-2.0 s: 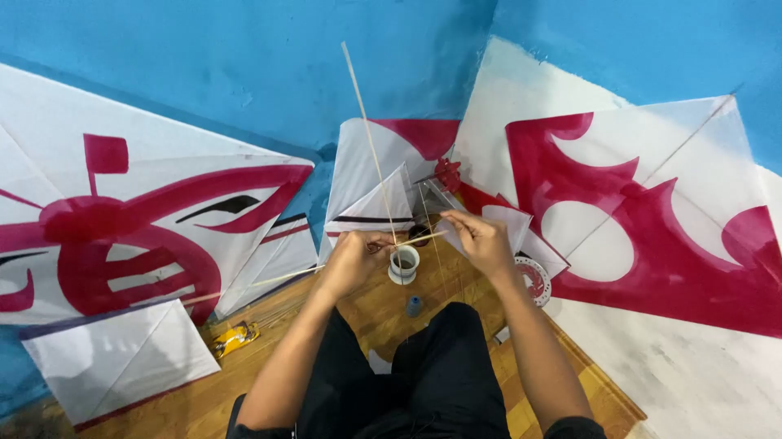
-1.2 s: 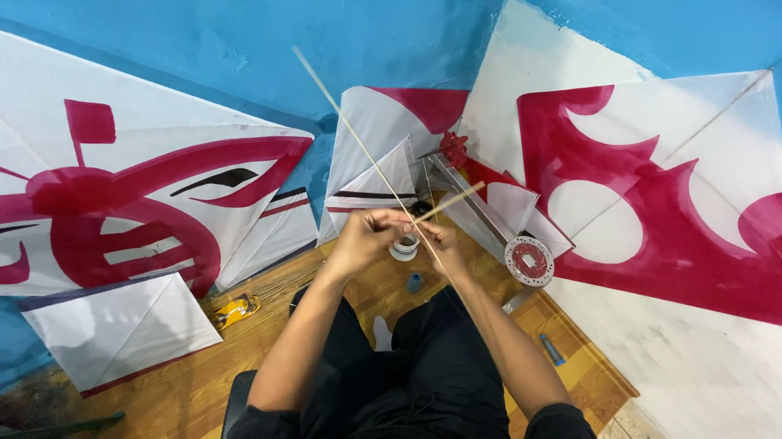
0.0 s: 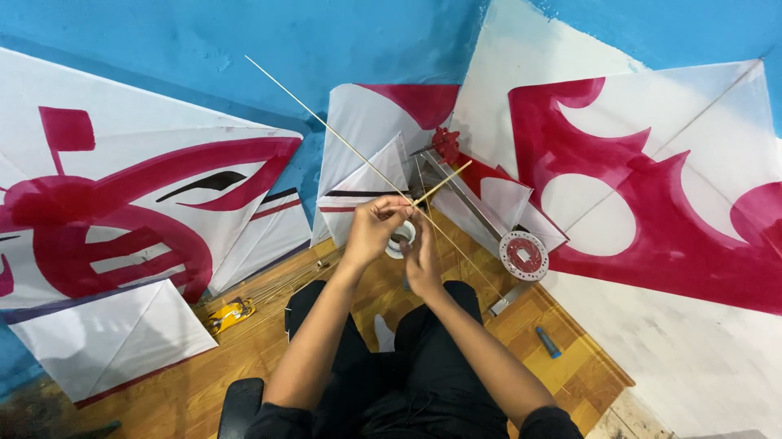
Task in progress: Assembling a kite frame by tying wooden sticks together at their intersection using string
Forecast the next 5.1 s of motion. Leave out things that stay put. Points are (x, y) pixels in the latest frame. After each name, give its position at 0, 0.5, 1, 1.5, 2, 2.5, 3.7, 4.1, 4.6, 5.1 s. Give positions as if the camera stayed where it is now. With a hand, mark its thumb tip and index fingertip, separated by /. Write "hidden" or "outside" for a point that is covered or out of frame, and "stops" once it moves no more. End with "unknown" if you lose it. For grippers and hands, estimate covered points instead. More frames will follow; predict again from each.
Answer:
crossed wooden stick kite frame: (412, 205) (413, 206) (402, 209) (405, 241) (412, 231) (397, 216) (388, 196) (382, 224) (411, 241) (391, 203)
left hand: (413, 211)/(413, 200) (412, 215)/(412, 204) (400, 218)/(404, 208) (393, 248)/(404, 241) (407, 241)/(413, 226) (392, 225)/(396, 213) (389, 204)/(386, 195) (373, 231)/(381, 221) (404, 245)/(412, 236) (391, 211)/(390, 201)
right hand: (403, 240)/(420, 210) (418, 234)/(404, 234) (444, 216)/(436, 210) (453, 200)/(443, 196) (413, 253)/(411, 241) (421, 261)/(412, 261) (399, 244)/(385, 244) (462, 204)/(447, 197) (426, 205)/(415, 206) (413, 249)/(404, 251)

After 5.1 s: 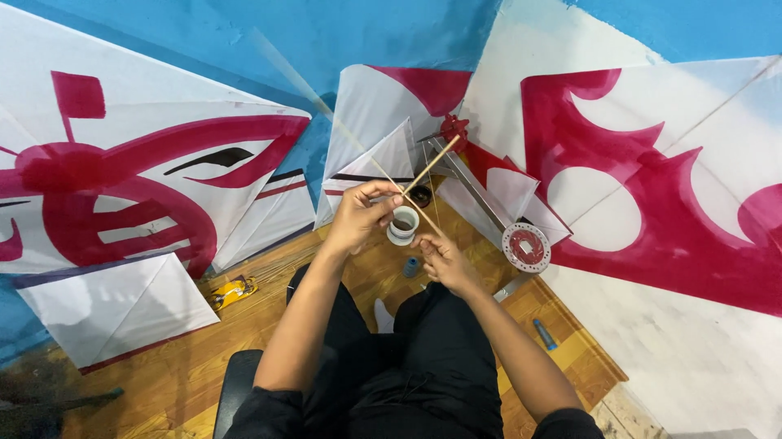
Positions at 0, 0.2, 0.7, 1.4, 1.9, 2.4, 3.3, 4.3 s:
crossed wooden stick kite frame: (403, 194) (403, 190) (397, 218) (423, 203) (426, 161) (428, 160) (438, 148) (425, 173)
left hand: (402, 201)/(401, 191) (402, 196)/(398, 188) (385, 223)/(393, 215) (419, 210)/(420, 199) (424, 167)/(424, 157) (427, 165)/(422, 154) (434, 155)/(429, 140) (423, 179)/(432, 179)
right hand: (422, 242)/(412, 243) (420, 251)/(409, 255) (465, 212)/(452, 205) (442, 210)/(433, 210) (478, 194)/(470, 197) (490, 197)/(477, 196) (479, 206)/(463, 209) (450, 233)/(437, 233)

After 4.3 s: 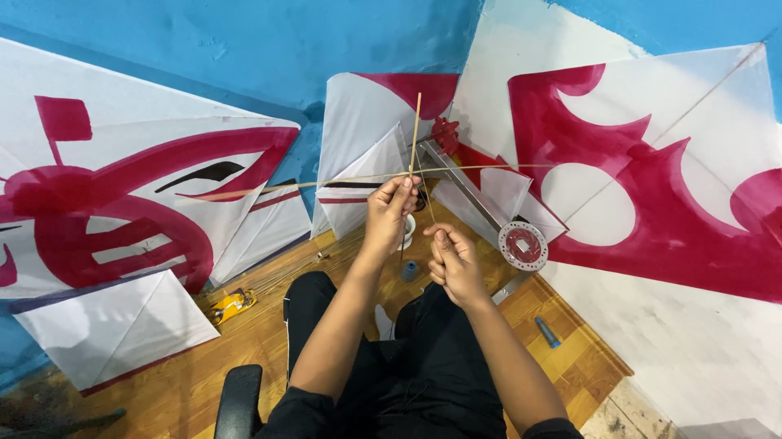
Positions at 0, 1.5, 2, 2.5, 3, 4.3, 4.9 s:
crossed wooden stick kite frame: (411, 173) (419, 195) (418, 199) (415, 200) (418, 202) (420, 201) (426, 194)
left hand: (409, 180)/(418, 179) (419, 201)/(420, 199) (417, 204)/(422, 203) (414, 206)/(420, 202) (419, 208)/(421, 203) (416, 209)/(422, 205) (420, 201)/(426, 195)
right hand: (440, 231)/(426, 232) (422, 239)/(408, 240) (420, 242)/(406, 246) (420, 245)/(405, 248) (418, 245)/(404, 247) (434, 242)/(419, 242) (440, 242)/(426, 240)

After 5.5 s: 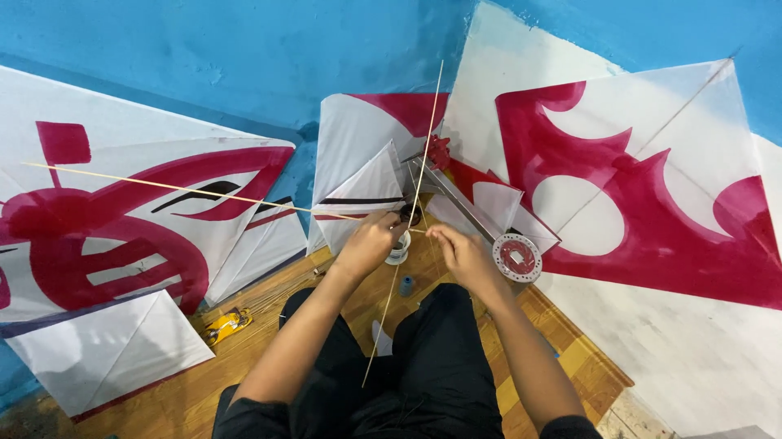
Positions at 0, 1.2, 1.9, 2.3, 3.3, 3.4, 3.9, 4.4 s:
crossed wooden stick kite frame: (408, 229) (412, 244) (397, 229) (406, 249) (400, 238) (400, 240) (402, 250) (407, 234)
left hand: (395, 231)/(402, 231) (401, 251)/(402, 251) (385, 233)/(393, 232) (389, 248)/(396, 252) (390, 244)/(396, 242) (390, 246)/(395, 243) (388, 250)/(393, 254) (400, 243)/(402, 239)
right hand: (438, 235)/(428, 231) (411, 269)/(401, 265) (428, 261)/(406, 250) (454, 216)/(436, 208) (411, 283)/(404, 293) (410, 279)/(396, 277) (446, 235)/(426, 233) (427, 245)/(416, 244)

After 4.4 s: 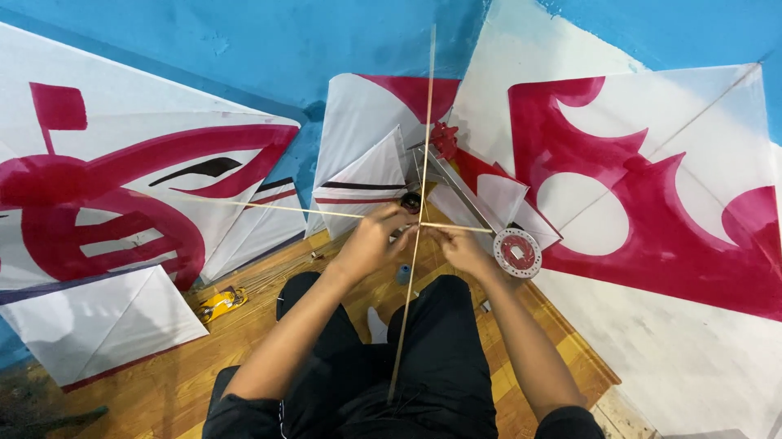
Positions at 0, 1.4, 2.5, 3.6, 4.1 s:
crossed wooden stick kite frame: (419, 223) (422, 208) (423, 232) (418, 237) (422, 240)
left hand: (411, 232)/(413, 228) (425, 213)/(425, 211) (426, 237)/(428, 237) (421, 243)/(422, 242) (426, 245)/(425, 244)
right hand: (436, 236)/(425, 234) (424, 223)/(426, 212) (427, 245)/(427, 238) stops

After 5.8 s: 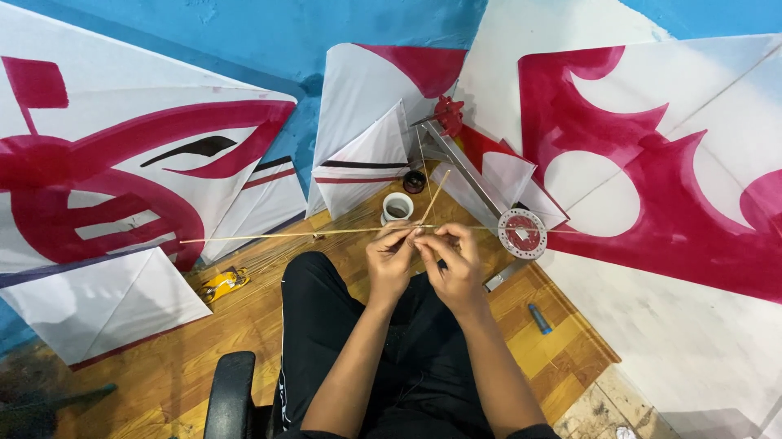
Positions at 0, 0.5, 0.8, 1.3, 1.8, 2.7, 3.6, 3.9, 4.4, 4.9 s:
right hand: (421, 241)/(419, 239) (414, 244)/(411, 242) (427, 239)/(417, 237) (431, 235)/(446, 215) (430, 244)/(431, 234) (450, 258)/(446, 270) (419, 243)/(418, 239) (421, 248)/(421, 246) (415, 251)/(415, 249) (428, 241)/(428, 241)

